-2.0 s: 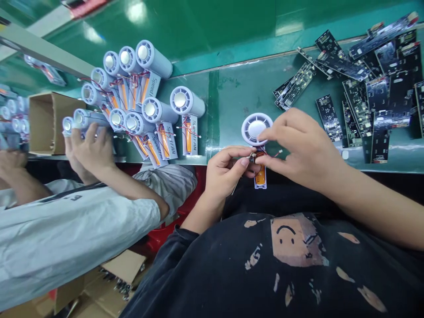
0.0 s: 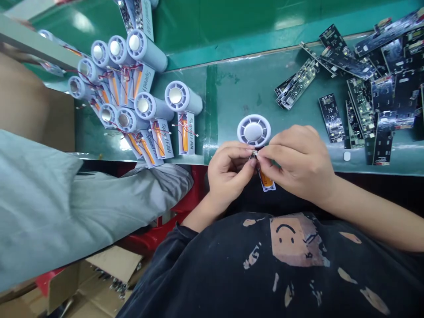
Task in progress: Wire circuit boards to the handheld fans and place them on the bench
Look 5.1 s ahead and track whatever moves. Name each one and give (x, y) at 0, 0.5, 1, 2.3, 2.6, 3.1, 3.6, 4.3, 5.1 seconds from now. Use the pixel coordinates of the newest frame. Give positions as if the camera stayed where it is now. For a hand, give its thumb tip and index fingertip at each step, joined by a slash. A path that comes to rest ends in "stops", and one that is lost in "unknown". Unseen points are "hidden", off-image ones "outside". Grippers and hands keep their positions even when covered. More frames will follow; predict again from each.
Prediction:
black circuit board: (254, 155) (256, 161) (250, 159) (283, 175) (288, 172) (287, 170) (282, 168) (281, 169) (286, 169)
left hand: (256, 160)/(254, 156) (258, 168)/(257, 163) (246, 166)/(252, 156) (260, 175)/(260, 150) (258, 156)/(261, 154) (254, 156)/(258, 153) (252, 146)/(246, 155) (256, 155)/(255, 152) (251, 162)/(254, 150)
right hand: (260, 153)/(263, 161) (260, 156)/(266, 162) (265, 169)/(272, 152) (273, 171)/(267, 182) (280, 165)/(275, 180) (279, 169)/(269, 179) (268, 170)/(265, 172) (268, 169)/(268, 173) (277, 165)/(282, 172)

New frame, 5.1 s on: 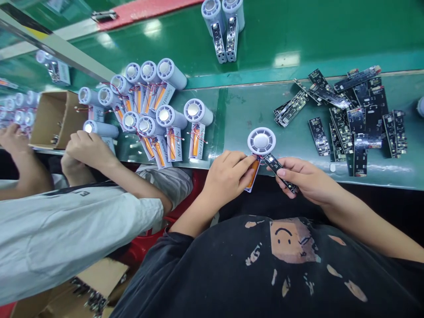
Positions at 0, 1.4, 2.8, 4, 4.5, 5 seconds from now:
lavender handheld fan: (258, 155) (261, 157) (260, 154) (258, 157) (260, 160) (264, 166)
black circuit board: (282, 174) (284, 165) (280, 166) (285, 168) (289, 171) (284, 173)
left hand: (252, 168)/(255, 158) (250, 163)/(255, 160) (253, 154)/(263, 141) (262, 171)/(268, 167) (264, 169)/(272, 165) (267, 168)/(269, 160)
right hand: (274, 170)/(278, 177) (278, 170)/(272, 157) (277, 169)/(268, 156) (284, 170)/(278, 158) (287, 172)/(281, 161) (282, 174)/(274, 162)

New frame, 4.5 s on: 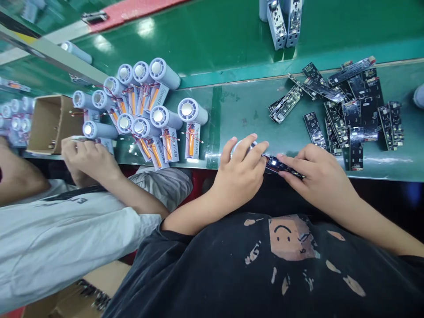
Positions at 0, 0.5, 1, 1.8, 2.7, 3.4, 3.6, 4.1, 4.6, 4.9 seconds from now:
lavender handheld fan: (255, 157) (259, 163) (260, 161) (268, 165) (262, 166) (267, 162) (269, 162) (266, 164) (263, 168) (262, 168)
black circuit board: (284, 167) (280, 169) (282, 168) (284, 168) (276, 167) (283, 166) (285, 167) (286, 168) (276, 168) (275, 169)
right hand: (282, 169)/(276, 158) (277, 170)/(269, 159) (280, 169)/(273, 158) (283, 173)/(275, 162) (274, 170)/(269, 163) (282, 171)/(274, 161) (283, 172)/(276, 163) (282, 173)/(276, 163) (276, 172)/(270, 165) (273, 168)/(266, 165)

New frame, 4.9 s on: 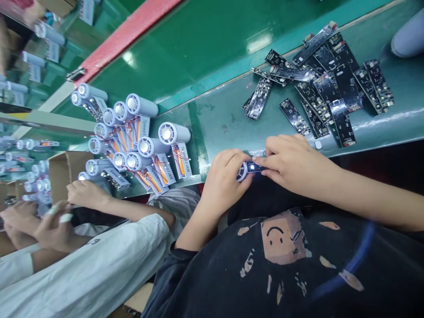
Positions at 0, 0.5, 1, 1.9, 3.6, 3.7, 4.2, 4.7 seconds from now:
lavender handheld fan: (247, 170) (253, 170) (257, 168) (415, 60) outside stops
black circuit board: (259, 168) (270, 165) (270, 164) outside outside stops
left hand: (249, 171)/(251, 162) (252, 170)/(252, 164) (257, 169)/(257, 162) (296, 112)/(302, 87) (300, 119)/(292, 86) (277, 130)/(264, 103) (220, 149)/(203, 127) (183, 167)/(157, 162)
right hand: (261, 166)/(255, 164) (277, 169)/(271, 155) (282, 167)/(278, 161) (400, 94)/outside (367, 135)/outside (333, 147)/(362, 96) (303, 135)/(316, 93) (304, 135)/(316, 90)

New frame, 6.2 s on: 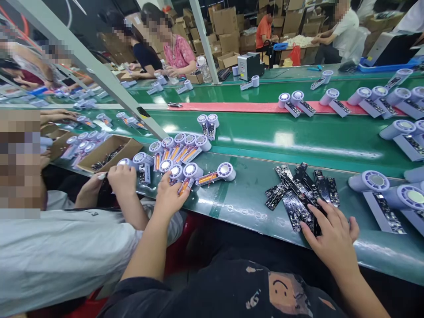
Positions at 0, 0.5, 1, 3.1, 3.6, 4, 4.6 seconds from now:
lavender handheld fan: (217, 175) (229, 180) (256, 172) (261, 174) stops
lavender handheld fan: (189, 178) (210, 185) (238, 176) (246, 168) stops
lavender handheld fan: (175, 177) (197, 182) (225, 174) (233, 169) stops
lavender handheld fan: (165, 170) (188, 173) (213, 167) (222, 163) stops
lavender handheld fan: (197, 148) (197, 148) (197, 148) (201, 145) (202, 147) (204, 154) (205, 153)
lavender handheld fan: (176, 146) (176, 146) (176, 146) (181, 143) (181, 152) (177, 157) (174, 161)
left hand: (187, 188)/(183, 190) (207, 198)/(202, 198) (235, 189)/(231, 186) (198, 156)/(181, 147) (195, 162)/(181, 157) (190, 168)/(181, 161) (213, 154)/(210, 142)
right hand: (305, 220)/(310, 207) (305, 220)/(310, 207) (304, 219)/(310, 207) (307, 219)/(310, 198) (306, 219)/(309, 205) stops

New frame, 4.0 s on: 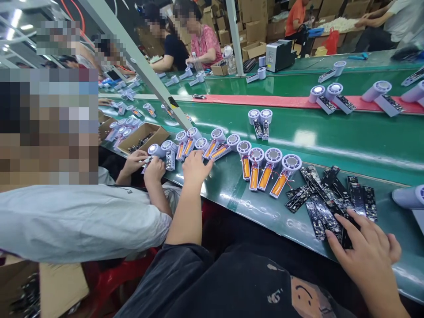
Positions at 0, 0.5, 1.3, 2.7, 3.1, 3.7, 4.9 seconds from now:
lavender handheld fan: (286, 174) (286, 174) (286, 174) (273, 206) (275, 206) (273, 206) (273, 211)
black circuit board: hidden hidden hidden hidden (294, 241) (244, 206) (254, 208)
left hand: (211, 160)/(203, 152) (234, 148)/(232, 136) (262, 181)/(273, 176) (289, 216)/(293, 217) (273, 252)/(280, 237) (253, 212)/(251, 206) (270, 216)/(266, 215)

